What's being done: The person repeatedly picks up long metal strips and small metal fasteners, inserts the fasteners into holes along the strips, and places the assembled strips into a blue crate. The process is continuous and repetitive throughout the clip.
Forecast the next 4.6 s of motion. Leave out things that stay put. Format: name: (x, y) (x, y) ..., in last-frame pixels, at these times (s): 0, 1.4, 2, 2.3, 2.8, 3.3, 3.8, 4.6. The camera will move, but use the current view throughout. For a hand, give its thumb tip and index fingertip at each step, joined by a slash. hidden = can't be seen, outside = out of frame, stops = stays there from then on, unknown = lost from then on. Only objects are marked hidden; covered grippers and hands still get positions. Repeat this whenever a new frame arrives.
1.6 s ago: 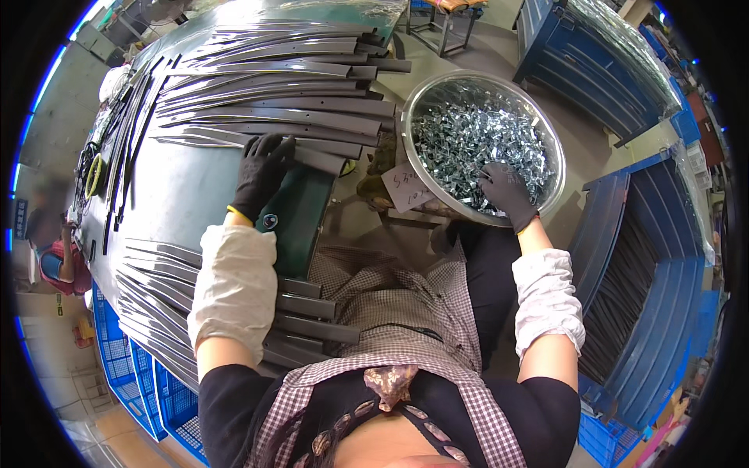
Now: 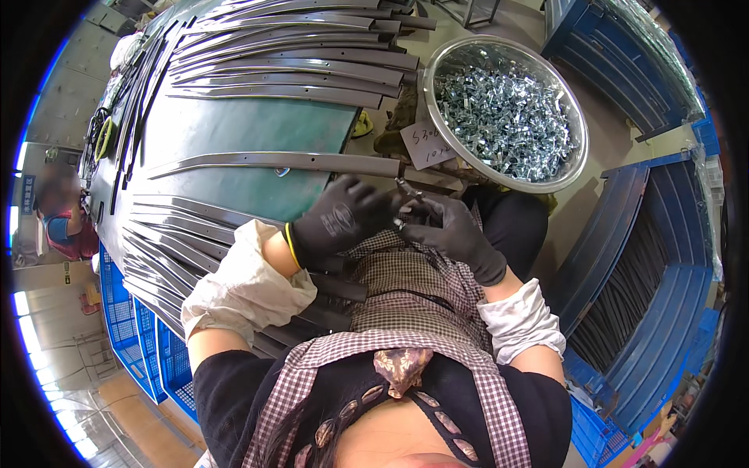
long dark metal strip: (281, 160) (282, 169) (254, 167) (225, 198) (236, 202) stops
long dark metal strip: (275, 92) (275, 92) (275, 92) (275, 92) (260, 103) (288, 160) (279, 175) (287, 177)
slim metal insertion tool: (410, 192) (423, 196) hidden hidden hidden hidden (485, 196) (418, 210)
small silver clip: hidden hidden hidden hidden hidden hidden (451, 206) (406, 247)
left hand: (377, 218)/(396, 192) (364, 194)/(376, 169) (312, 182)/(314, 164) (290, 194)/(292, 182) (343, 122)/(336, 107) (354, 185)/(361, 163) (350, 193)/(362, 173) (380, 242)/(405, 220)
right hand: (405, 228)/(400, 202) (424, 203)/(435, 202) (494, 143)/(506, 129) (504, 132)/(509, 116) (515, 138)/(518, 132) (534, 137)/(527, 129) (459, 208)/(457, 204) (413, 251)/(405, 224)

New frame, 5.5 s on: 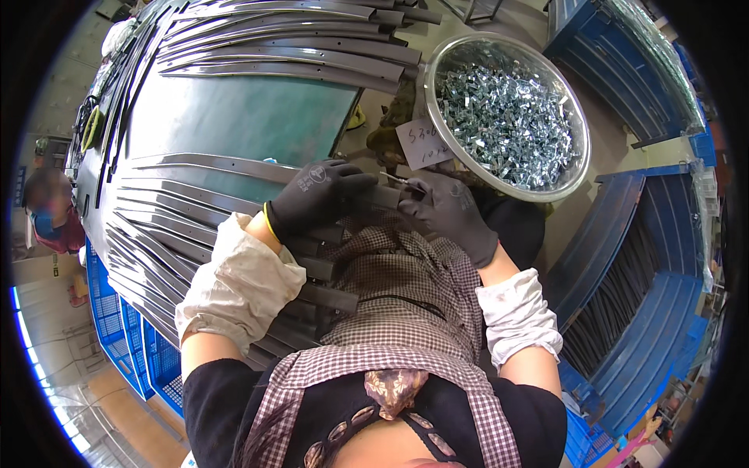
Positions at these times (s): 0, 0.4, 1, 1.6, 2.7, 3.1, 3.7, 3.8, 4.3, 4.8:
long dark metal strip: (269, 172) (267, 170) (264, 175) (226, 201) stops
long dark metal strip: (281, 70) (281, 70) (281, 70) (281, 70) (272, 154) (270, 156) (277, 162) stops
slim metal insertion tool: (406, 184) (421, 209) (456, 176) hidden (487, 203) (480, 217) (411, 221) (414, 217) (415, 209) (416, 197)
small silver clip: hidden hidden hidden hidden (466, 234) (449, 252) (389, 254) (389, 251) (394, 203) hidden
left hand: (354, 206)/(374, 179) (354, 202)/(373, 173) (349, 212)/(373, 181) (303, 170)/(311, 130) (332, 181)/(352, 152) (336, 185)/(351, 154) (370, 242)/(395, 226) (369, 240)/(394, 223) (360, 200)/(378, 167) (360, 205)/(377, 176)
right hand: (411, 198)/(410, 190) (429, 219)/(431, 216) (465, 185)/(468, 176) (501, 128)/(506, 123) (472, 211)/(461, 197) (448, 225)/(442, 215) (394, 253)/(389, 236) (397, 253)/(395, 233) (422, 216)/(425, 187) (415, 203)/(419, 200)

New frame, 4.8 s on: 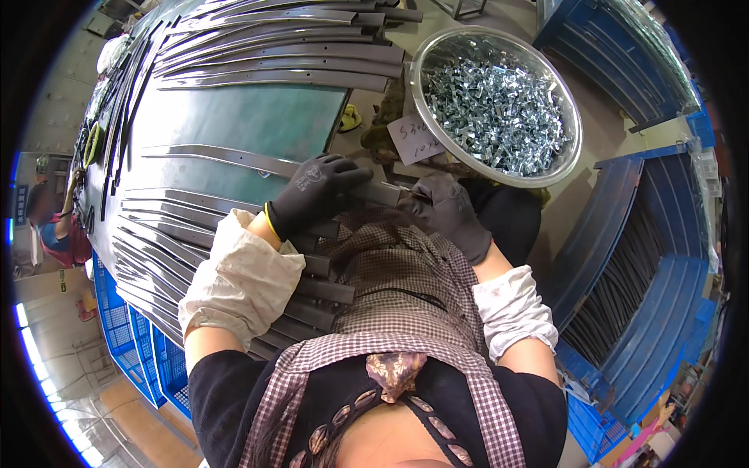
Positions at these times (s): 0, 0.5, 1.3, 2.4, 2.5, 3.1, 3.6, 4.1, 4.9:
long dark metal strip: (269, 164) (270, 162) (206, 258) hidden hidden hidden hidden hidden hidden
long dark metal strip: (272, 77) (272, 77) (272, 77) (267, 150) (269, 149) (269, 149) (269, 149) (270, 155) (271, 156)
slim metal insertion tool: (410, 191) (417, 206) hidden hidden hidden hidden hidden hidden hidden
small silver clip: hidden hidden hidden hidden hidden (396, 232) (397, 204) (398, 181) hidden
left hand: (355, 201)/(370, 172) (354, 196)/(371, 169) (313, 283)/(334, 257) (338, 177)/(337, 159) (357, 210)/(361, 191) (382, 236)/(399, 211) (366, 198)/(383, 171) (358, 194)/(370, 166) (357, 189)/(371, 160)
right hand: (408, 196)/(413, 193) (422, 213)/(432, 213) (490, 134)/(504, 116) (467, 164)/(468, 142) (432, 201)/(431, 174) (397, 239)/(405, 200) (420, 208)/(413, 194) (405, 194)/(406, 180) (433, 206)/(434, 204)

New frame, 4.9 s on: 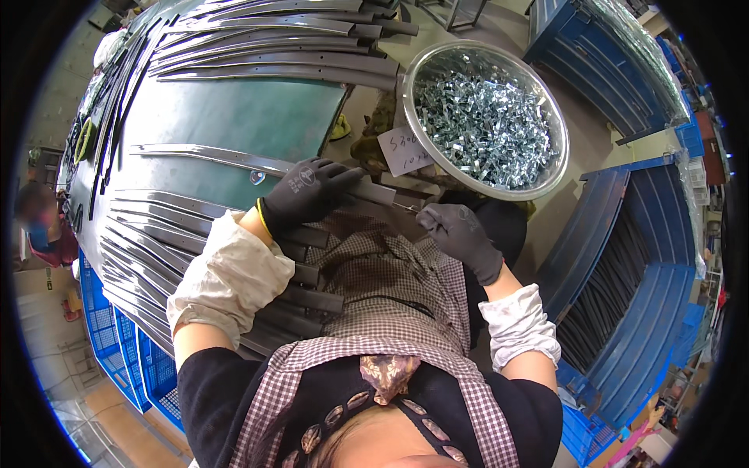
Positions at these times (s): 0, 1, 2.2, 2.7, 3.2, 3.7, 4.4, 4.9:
long dark metal strip: (263, 164) (218, 273) hidden hidden hidden hidden hidden hidden
long dark metal strip: (279, 71) (279, 71) (244, 128) (230, 163) (162, 109) (236, 165) (252, 167) (252, 167)
slim metal insertion tool: hidden hidden (496, 128) (508, 137) (495, 157) (484, 193) (419, 220) (403, 226)
small silver clip: hidden hidden hidden hidden hidden hidden (377, 237) (377, 256)
left hand: (347, 200)/(361, 171) (298, 262)/(315, 226) (316, 143)/(318, 113) (244, 156)/(238, 151) unknown
right hand: (420, 218)/(421, 215) (476, 136)/(495, 117) (478, 126)/(488, 134) (494, 144)/(490, 144) (475, 165)/(471, 165) (464, 203)/(458, 202) (395, 232)/(397, 233) (381, 251)/(378, 232)

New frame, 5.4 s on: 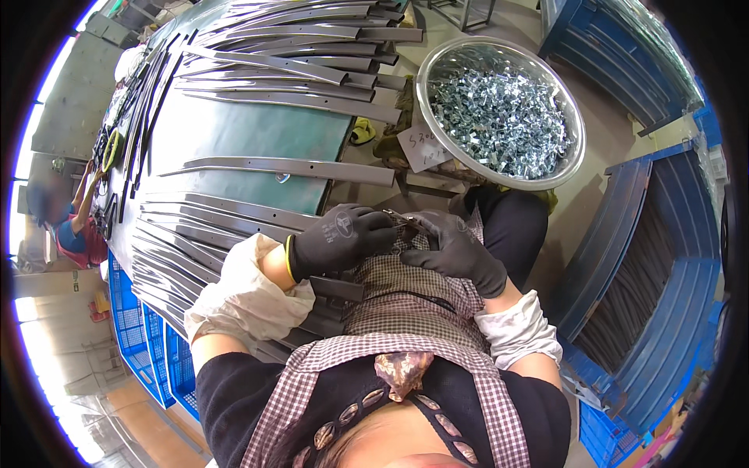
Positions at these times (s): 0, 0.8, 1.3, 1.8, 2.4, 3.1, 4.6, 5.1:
long dark metal strip: (279, 165) (278, 166) (279, 166) (274, 172) (231, 207) hidden hidden hidden
long dark metal strip: (293, 101) (293, 101) (293, 101) (293, 101) (293, 101) (279, 157) (282, 164) (282, 164)
slim metal insertion tool: (408, 220) (399, 188) (417, 201) (430, 201) hidden hidden (418, 197) (417, 205)
small silver clip: (392, 215) (382, 187) hidden hidden hidden hidden hidden hidden
left hand: (379, 248)/(393, 239) (362, 199)/(371, 175) (357, 193)/(374, 168) (357, 198)/(370, 176) (306, 175)/(305, 159) (344, 176)/(347, 160) (376, 239)/(399, 217) (386, 240)/(410, 216)
right hand: (400, 261)/(398, 216) (398, 203)/(396, 186) (427, 208)/(430, 208) (433, 205)/(440, 199) (499, 148)/(504, 126) (508, 125)/(513, 114) (395, 236)/(393, 210) (400, 248)/(391, 217)

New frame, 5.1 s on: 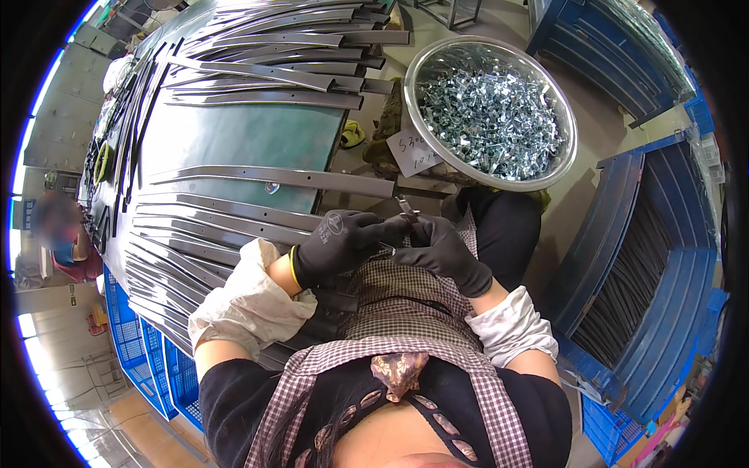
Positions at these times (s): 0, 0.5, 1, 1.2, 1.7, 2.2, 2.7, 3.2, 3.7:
long dark metal strip: (272, 175) (269, 175) (270, 173) (270, 172) (268, 174) (239, 217) (208, 211) hidden hidden
slim metal insertion tool: (410, 212) (403, 193) (399, 184) (420, 199) (407, 201) (458, 236) (449, 264) hidden hidden
small silver clip: (389, 248) (386, 189) (385, 177) hidden hidden hidden hidden hidden hidden
left hand: (380, 248)/(403, 223) (359, 206)/(368, 178) (356, 203)/(366, 176) (356, 201)/(368, 170) (357, 202)/(369, 175) (359, 228)/(377, 198) (326, 207)/(321, 188) (312, 198)/(302, 200) (299, 217)/(293, 219)
right hand: (394, 257)/(384, 224) (399, 213)/(401, 192) (403, 198)/(406, 193) (425, 206)/(428, 205) (412, 209)/(420, 204) (452, 245)/(461, 247) (440, 270)/(445, 267) (436, 286)/(443, 275) (452, 251)/(456, 246)

